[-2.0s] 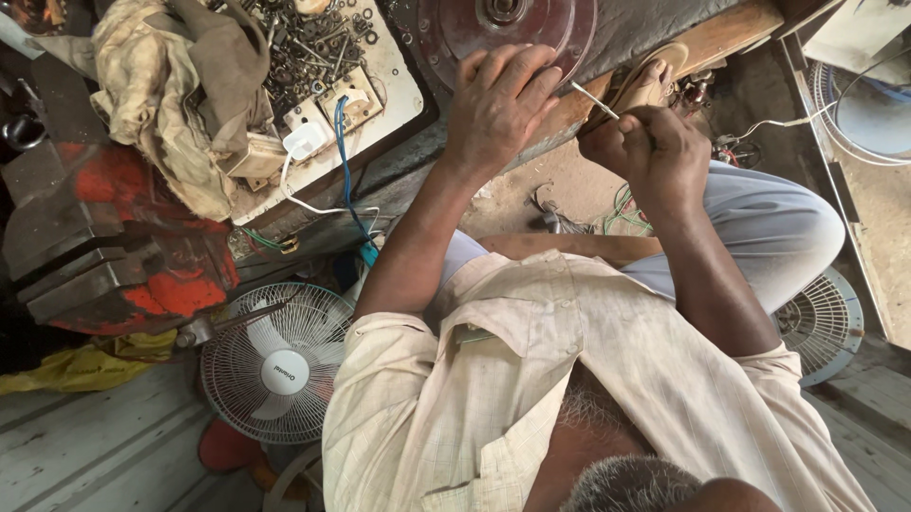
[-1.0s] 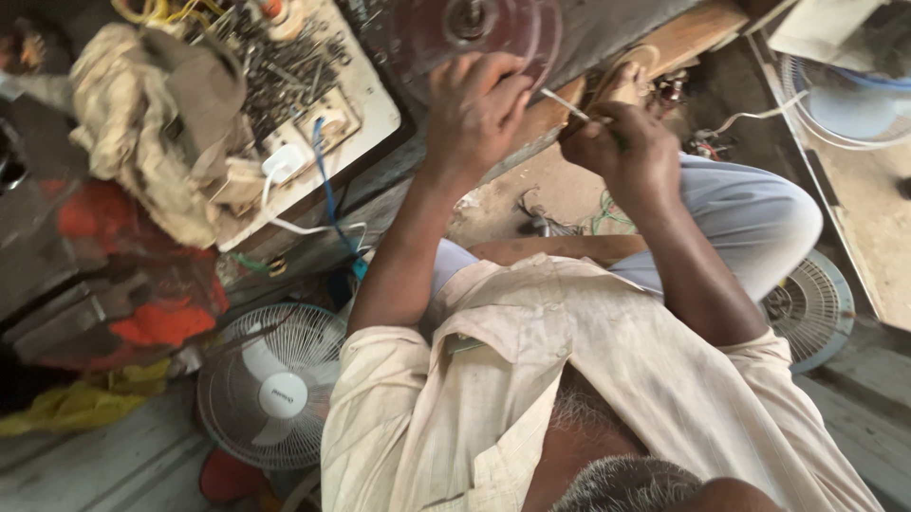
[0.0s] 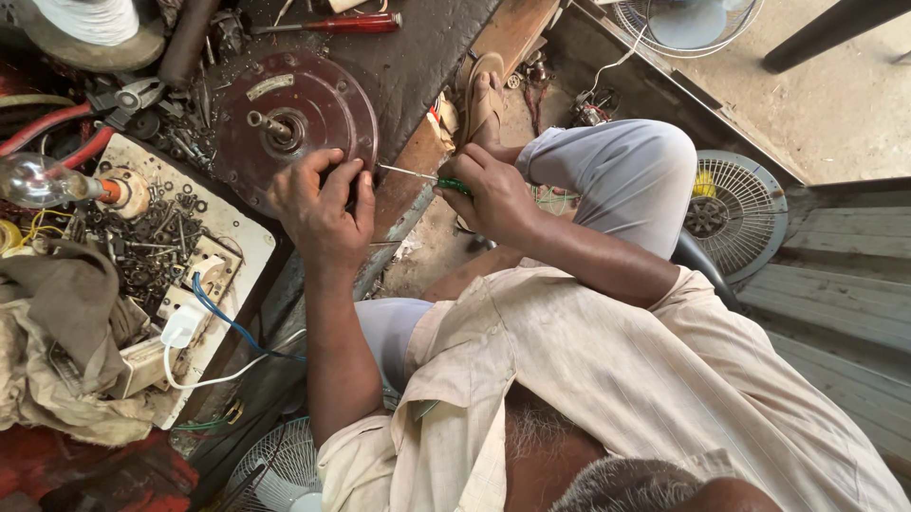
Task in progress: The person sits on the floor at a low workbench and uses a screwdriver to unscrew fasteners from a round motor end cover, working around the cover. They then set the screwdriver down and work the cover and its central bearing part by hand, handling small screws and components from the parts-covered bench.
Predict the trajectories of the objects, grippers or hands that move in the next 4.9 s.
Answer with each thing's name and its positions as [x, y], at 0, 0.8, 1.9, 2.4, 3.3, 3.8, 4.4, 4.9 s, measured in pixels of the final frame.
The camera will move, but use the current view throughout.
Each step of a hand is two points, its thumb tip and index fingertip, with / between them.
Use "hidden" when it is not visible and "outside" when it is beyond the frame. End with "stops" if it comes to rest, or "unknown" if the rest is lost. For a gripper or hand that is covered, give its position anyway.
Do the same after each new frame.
right hand: [437, 194]/[449, 177] [436, 192]/[442, 171] [439, 198]/[438, 181] [435, 204]/[432, 181] [435, 205]/[428, 183] [436, 204]/[427, 185] [435, 192]/[425, 178] [443, 180]/[438, 167]

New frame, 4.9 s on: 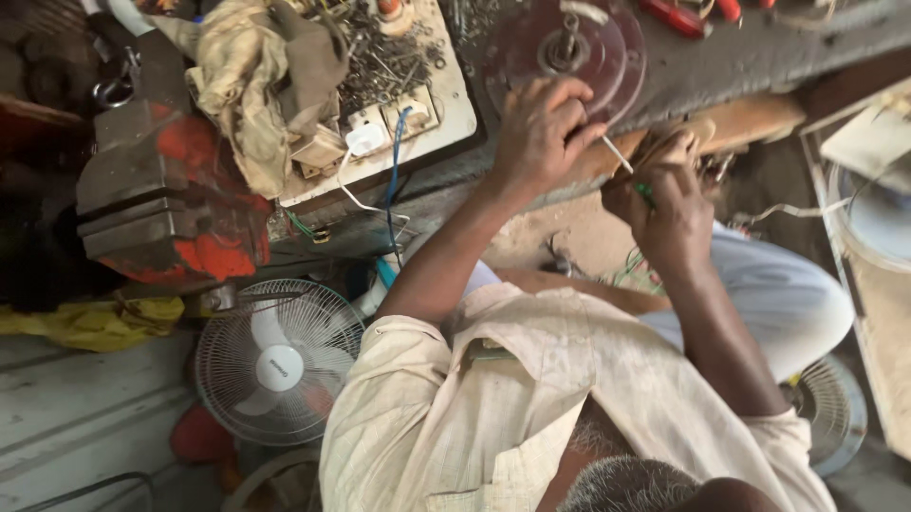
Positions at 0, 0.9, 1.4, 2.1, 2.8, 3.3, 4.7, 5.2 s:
green-handled screwdriver: [632, 172] [631, 182] [624, 180] [617, 186] [617, 184] [624, 193] [625, 209] [634, 206]
left hand: [601, 132]/[577, 127] [593, 141]/[588, 121] [599, 136]/[581, 125] [582, 142]/[578, 127] [577, 134]/[567, 119] [488, 92]/[490, 88] [548, 128]/[556, 111] [516, 127]/[513, 123]
right hand: [630, 189]/[637, 175] [624, 197]/[646, 175] [622, 190]/[628, 177] [612, 199]/[623, 183] [605, 203]/[620, 179] [614, 203]/[627, 182] [624, 220]/[632, 203] [632, 217]/[642, 206]

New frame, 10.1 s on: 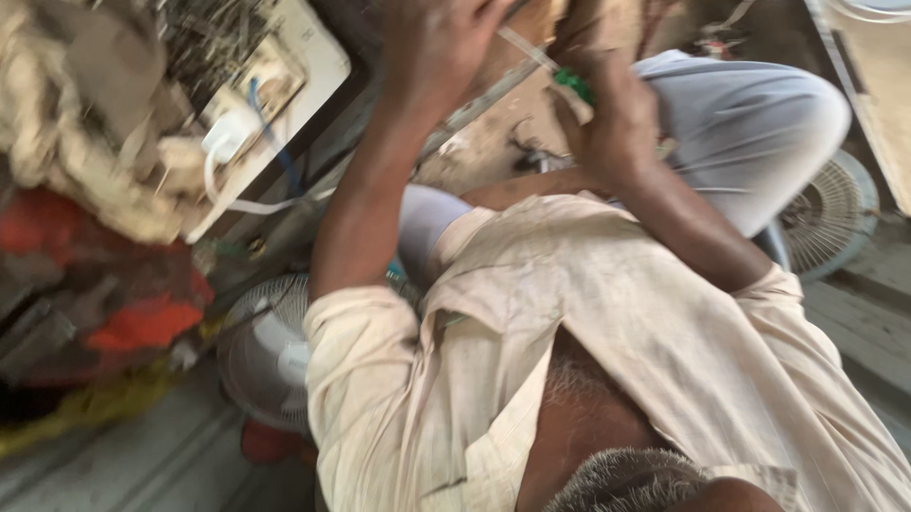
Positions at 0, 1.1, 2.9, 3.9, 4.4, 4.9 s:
right hand: [557, 92]/[572, 61] [547, 93]/[562, 72] [554, 88]/[569, 70] [540, 95]/[556, 72] [534, 96]/[551, 64] [537, 92]/[555, 78]

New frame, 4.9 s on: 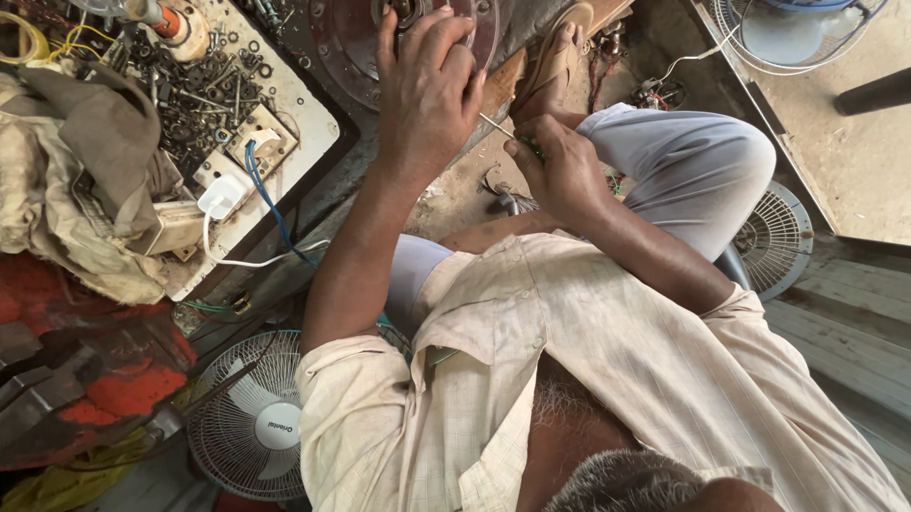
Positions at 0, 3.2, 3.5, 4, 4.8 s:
green-handled screwdriver: [515, 138] [522, 131] [517, 132] [507, 129] [525, 122]
right hand: [507, 147]/[523, 134] [519, 145]/[532, 127] [515, 147]/[526, 125] [516, 153]/[524, 142] [525, 135]/[534, 122]

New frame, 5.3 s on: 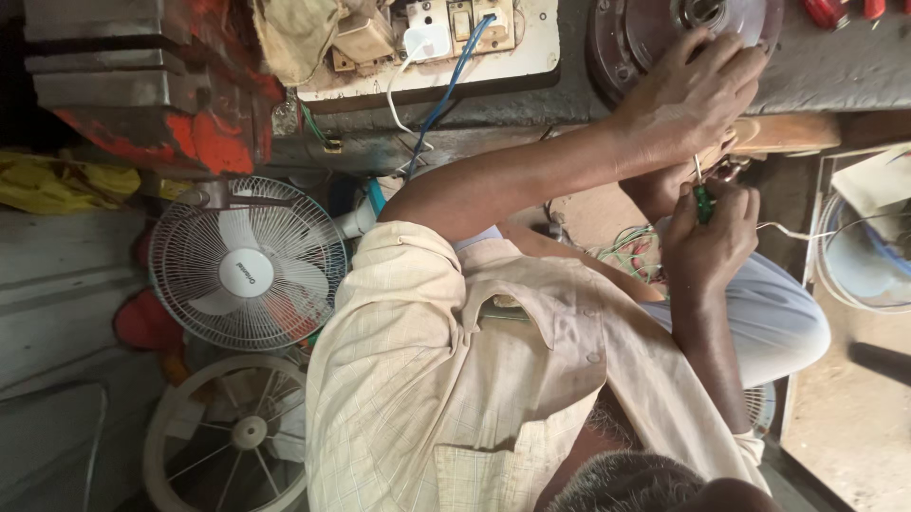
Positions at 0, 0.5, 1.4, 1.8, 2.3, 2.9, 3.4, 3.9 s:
green-handled screwdriver: [700, 186] [699, 183] [698, 180] [699, 178] [610, 225] [575, 199] [564, 158] outside
left hand: [733, 130]/[741, 77] [749, 93]/[745, 66] [733, 99]/[721, 82] [729, 86]/[723, 63] [592, 216]/[592, 228] [572, 176]/[575, 202] [543, 178]/[563, 174] [518, 218]/[526, 202]
right hand: [689, 190]/[707, 189] [688, 184]/[707, 182] [684, 179]/[706, 179] [685, 182]/[706, 181] [605, 221]/[622, 212] [567, 204]/[577, 193] [561, 167]/[563, 153] outside

